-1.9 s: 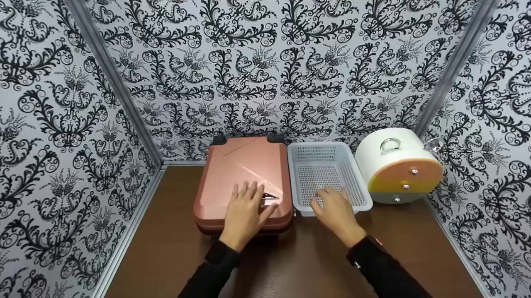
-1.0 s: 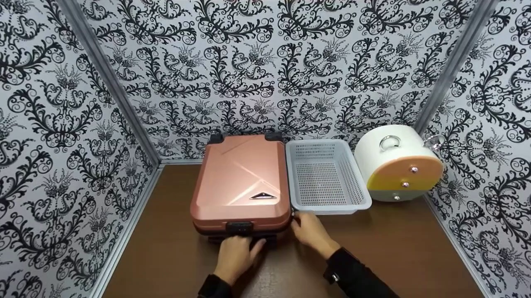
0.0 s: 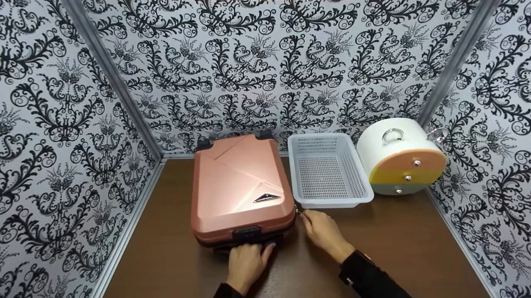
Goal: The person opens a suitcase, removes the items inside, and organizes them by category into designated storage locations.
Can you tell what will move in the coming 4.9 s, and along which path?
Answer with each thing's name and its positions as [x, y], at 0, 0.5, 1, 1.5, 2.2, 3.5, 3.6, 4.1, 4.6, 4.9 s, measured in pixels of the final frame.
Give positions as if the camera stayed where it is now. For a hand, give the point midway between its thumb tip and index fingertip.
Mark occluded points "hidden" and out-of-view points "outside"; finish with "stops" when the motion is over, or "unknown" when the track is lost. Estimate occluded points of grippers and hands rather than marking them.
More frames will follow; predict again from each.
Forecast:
left hand: [267, 256] [268, 256] [268, 256] [267, 255] [270, 254] [215, 254] [207, 254] [189, 232] [221, 210] [220, 213]
right hand: [303, 221] [305, 228] [293, 245] [283, 238] [267, 205] [265, 208] [265, 208] [265, 208] [264, 206] [264, 202]

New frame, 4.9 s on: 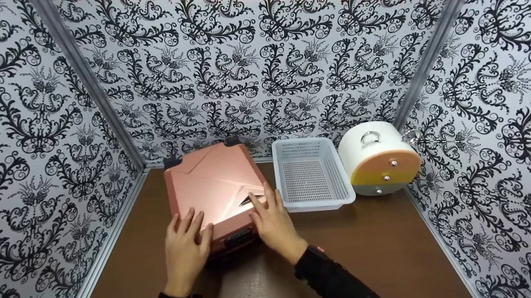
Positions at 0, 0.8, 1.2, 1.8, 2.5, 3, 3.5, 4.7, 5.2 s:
rose-gold hard-shell suitcase: [217, 195] [209, 194] [209, 192] stops
left hand: [205, 220] [207, 205] [199, 194] [181, 196] [249, 235] [238, 233] [157, 241] [176, 205] [190, 203]
right hand: [249, 207] [235, 207] [220, 221] [229, 208] [240, 196] [241, 195] unknown

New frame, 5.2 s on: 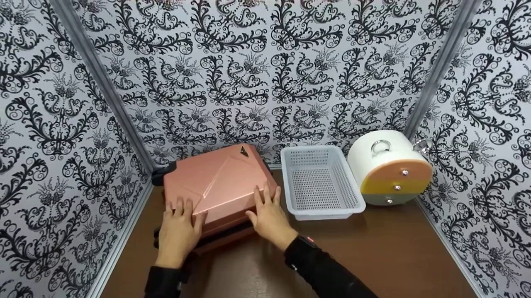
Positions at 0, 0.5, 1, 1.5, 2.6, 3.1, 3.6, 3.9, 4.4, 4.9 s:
left hand: [199, 207] [186, 206] [198, 213] [162, 198] [200, 208] stops
right hand: [253, 200] [234, 211] [234, 205] [216, 218] [267, 232] [263, 234] [266, 243] [243, 247] [223, 246] [238, 191]

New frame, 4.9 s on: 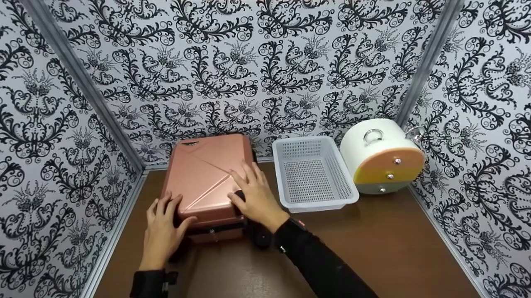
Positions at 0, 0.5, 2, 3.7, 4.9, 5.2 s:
rose-gold hard-shell suitcase: [210, 185] [210, 184] [209, 185] [210, 185] [213, 185] [221, 185]
left hand: [189, 208] [190, 210] [170, 249] [165, 237] [190, 210] [196, 210]
right hand: [230, 187] [231, 196] [233, 197] [249, 196] [258, 195] [263, 196]

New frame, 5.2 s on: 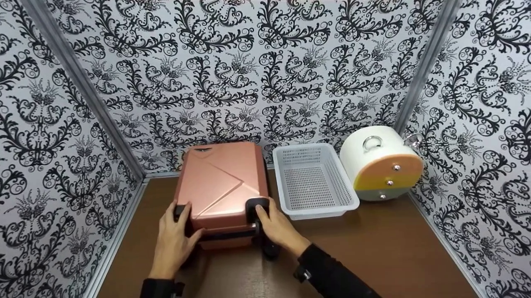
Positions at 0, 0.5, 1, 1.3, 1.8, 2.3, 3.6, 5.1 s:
rose-gold hard-shell suitcase: [222, 192] [230, 189] [227, 184] [222, 182] [212, 189] [190, 196] [188, 200] [189, 203]
left hand: [198, 218] [207, 213] [205, 214] [200, 214] [169, 205] [139, 215] [141, 240] [238, 241]
right hand: [265, 203] [271, 198] [264, 185] [259, 182] [259, 232] [260, 234] [261, 235] [293, 221]

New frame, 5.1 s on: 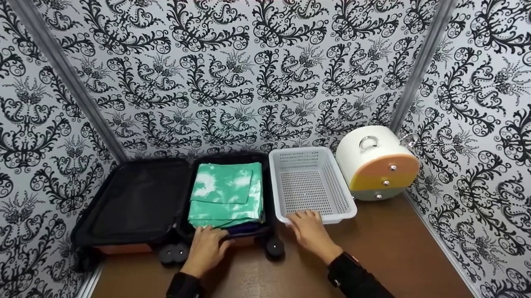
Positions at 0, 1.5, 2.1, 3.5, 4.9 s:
rose-gold hard-shell suitcase: [183, 204] [179, 221] stops
white perforated plastic basket: [310, 185] [318, 201] stops
green tie-dye folded shirt: [227, 195] [227, 195] [232, 210] [256, 189] [313, 197]
left hand: [233, 243] [199, 209] [200, 213] [239, 164] [295, 197]
right hand: [289, 223] [289, 234] [267, 215] [279, 195] [334, 186]

